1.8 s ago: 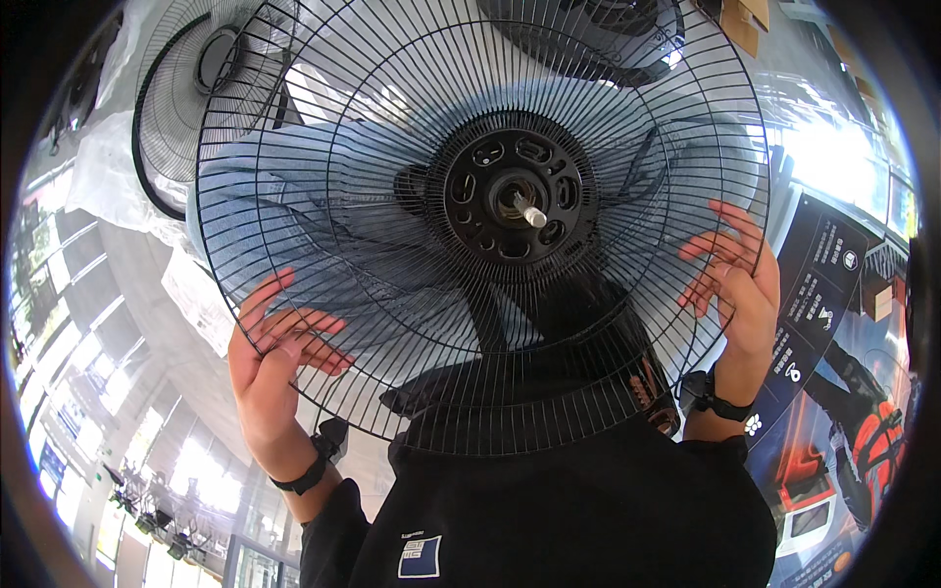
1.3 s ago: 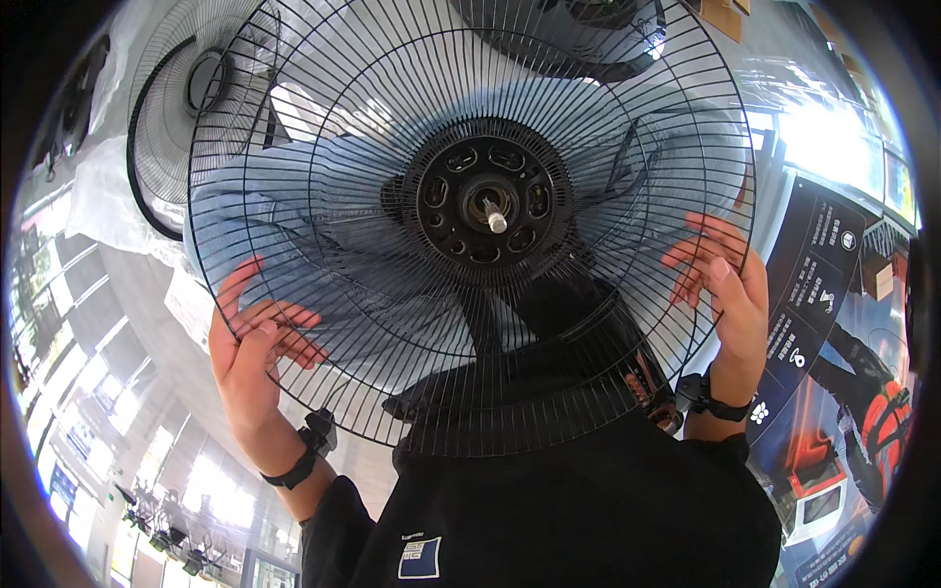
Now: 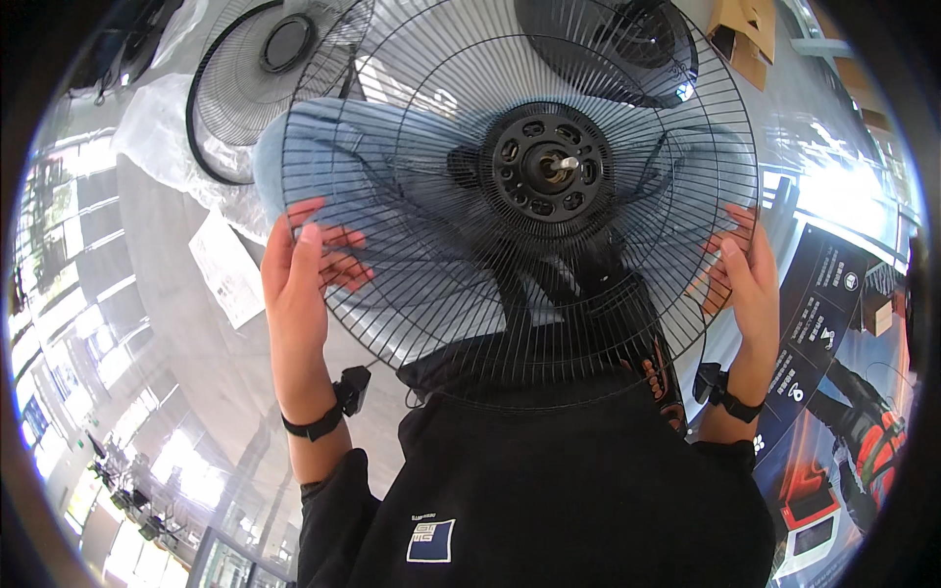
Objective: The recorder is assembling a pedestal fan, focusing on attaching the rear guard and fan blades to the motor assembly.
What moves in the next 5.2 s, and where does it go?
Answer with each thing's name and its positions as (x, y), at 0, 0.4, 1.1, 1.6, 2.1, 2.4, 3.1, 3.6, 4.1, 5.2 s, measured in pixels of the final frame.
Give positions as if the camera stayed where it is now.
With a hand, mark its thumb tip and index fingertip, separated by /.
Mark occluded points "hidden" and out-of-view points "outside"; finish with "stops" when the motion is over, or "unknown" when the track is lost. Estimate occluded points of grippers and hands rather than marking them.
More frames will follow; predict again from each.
black wire rear fan guard: (535, 176) (537, 215) (538, 185) (545, 170) (538, 174) stops
black plastic lock nut: hidden hidden hidden hidden (345, 379) (385, 337) (566, 162) (563, 153) (554, 157) (542, 157)
left hand: (297, 221)/(319, 199) (235, 254)/(241, 243) (455, 202)/(469, 145) (457, 206)/(465, 168) (365, 401)/(328, 376) (502, 470)/(478, 347) (259, 283)/(236, 237) (315, 261)/(305, 193) (328, 249)/(302, 187) (330, 249)/(303, 189)
right hand: (727, 235)/(723, 207) (645, 520)/(636, 507) outside/(627, 514) (697, 322)/(682, 290) (698, 311)/(669, 266) (594, 409)/(537, 404) (616, 175)/(526, 132) (593, 175)/(536, 121) (589, 170)/(533, 145) (587, 161)/(565, 108)

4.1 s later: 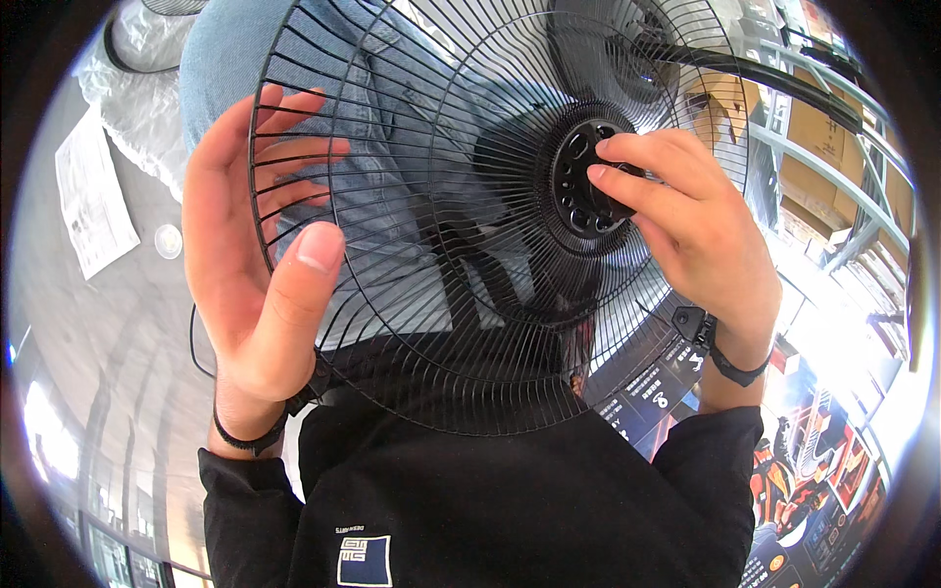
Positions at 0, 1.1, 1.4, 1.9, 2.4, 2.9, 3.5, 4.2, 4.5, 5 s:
black wire rear fan guard: (556, 182) (555, 179) (556, 182) (553, 179) (558, 182) (535, 172) (537, 164) (538, 157) (535, 166) (523, 167)
black plastic lock nut: (615, 185) (621, 185) (621, 184) (623, 186) (617, 186) (617, 188) (624, 188) (610, 188) (610, 193) (600, 198)
left hand: (319, 221)/(268, 80) (313, 219)/(264, 84) (316, 218)/(262, 87) (316, 220)/(263, 86) (316, 252)/(273, 79) (307, 265)/(277, 98) (335, 255)/(296, 90) (294, 251)/(275, 114) (286, 257)/(275, 112) (327, 317)/(264, 221)
right hand: (636, 211)/(612, 167) (663, 217)/(665, 154) (678, 226)/(681, 141) (624, 218)/(625, 124) (586, 193)/(651, 150) (595, 220)/(619, 151) (578, 179)/(629, 174) (588, 220)/(600, 136) (578, 233)/(602, 152) (574, 238)/(606, 168)

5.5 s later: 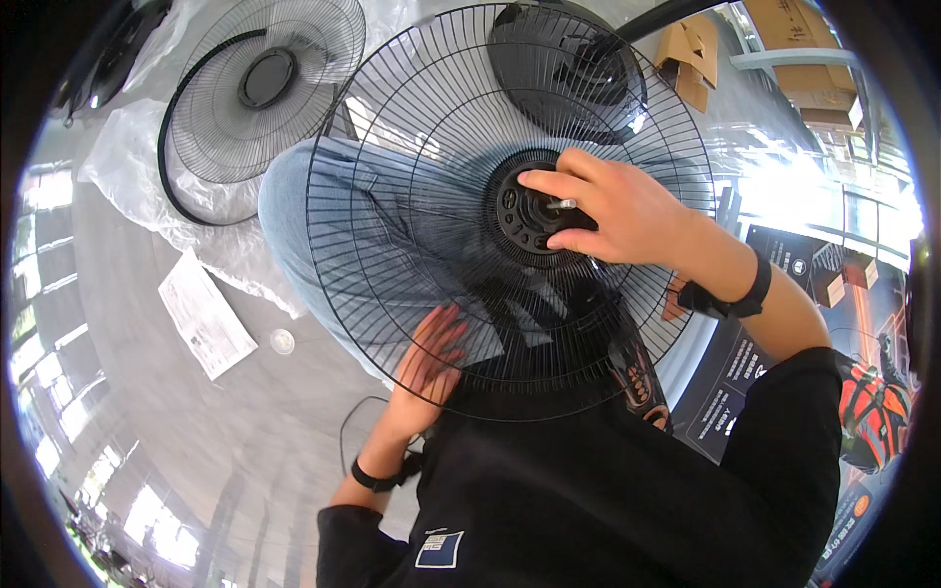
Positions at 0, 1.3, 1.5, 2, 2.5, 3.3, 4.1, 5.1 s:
black wire rear fan guard: (526, 203) (517, 195) (511, 199) (474, 209) (389, 206) (389, 208) (395, 220) (466, 219)
black plastic lock nut: (556, 203) (541, 193) (537, 191) (542, 193) stops
orange fan blade with cream hub: (675, 300) (675, 300) (675, 300) (675, 300) (700, 254) (657, 249) (655, 247) (754, 246)
left hand: (448, 360)/(437, 308) (552, 251)/(502, 166) (542, 249)/(498, 169) (513, 267)/(478, 179) (224, 292)/(236, 297) (227, 232)/(221, 220) (230, 257)/(231, 236) (258, 242)/(264, 230)
right hand: (559, 235)/(539, 177) (533, 223)/(532, 176) (525, 217)/(531, 170) (574, 247)/(542, 161) (730, 250)/(718, 251) (652, 253)/(675, 240) (648, 253)/(674, 245) (740, 253)/(773, 228)

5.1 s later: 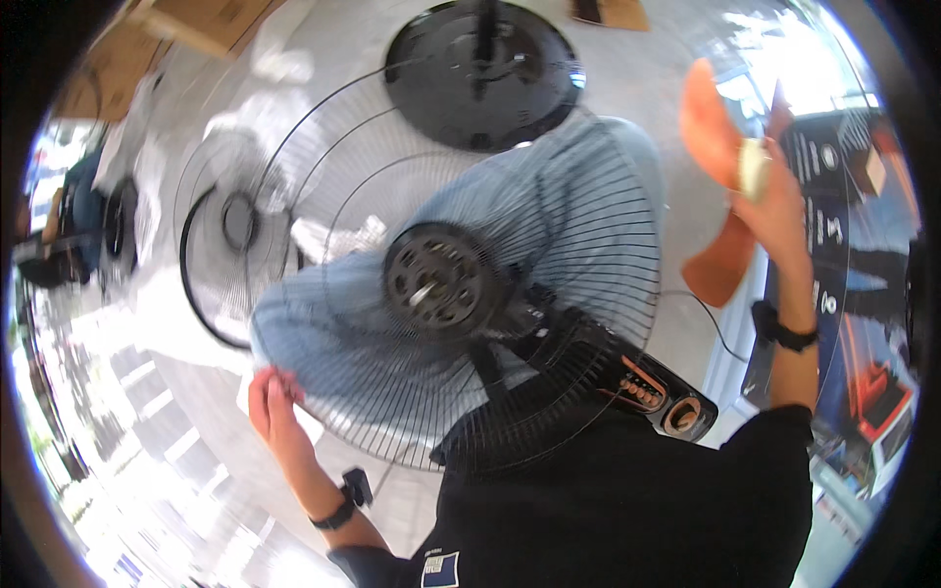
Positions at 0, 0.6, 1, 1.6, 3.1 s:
black wire rear fan guard: (447, 273) (490, 219) (485, 227) (551, 252) (677, 241)
black fan motor with control column: (537, 323) (537, 323) (522, 319) (501, 288) (501, 273)
orange fan blade with cream hub: (751, 171) (694, 216) (705, 249) (638, 278) (645, 242)
left hand: (272, 379)/(275, 366) (347, 401)/(312, 339) (352, 444)/(289, 356) (460, 557)/(307, 446) outside/(352, 506)
right hand: (739, 185)/(765, 136) (667, 495)/(612, 12) (672, 539)/(577, 56) (597, 388)/(572, 203) (588, 274)/(611, 231)

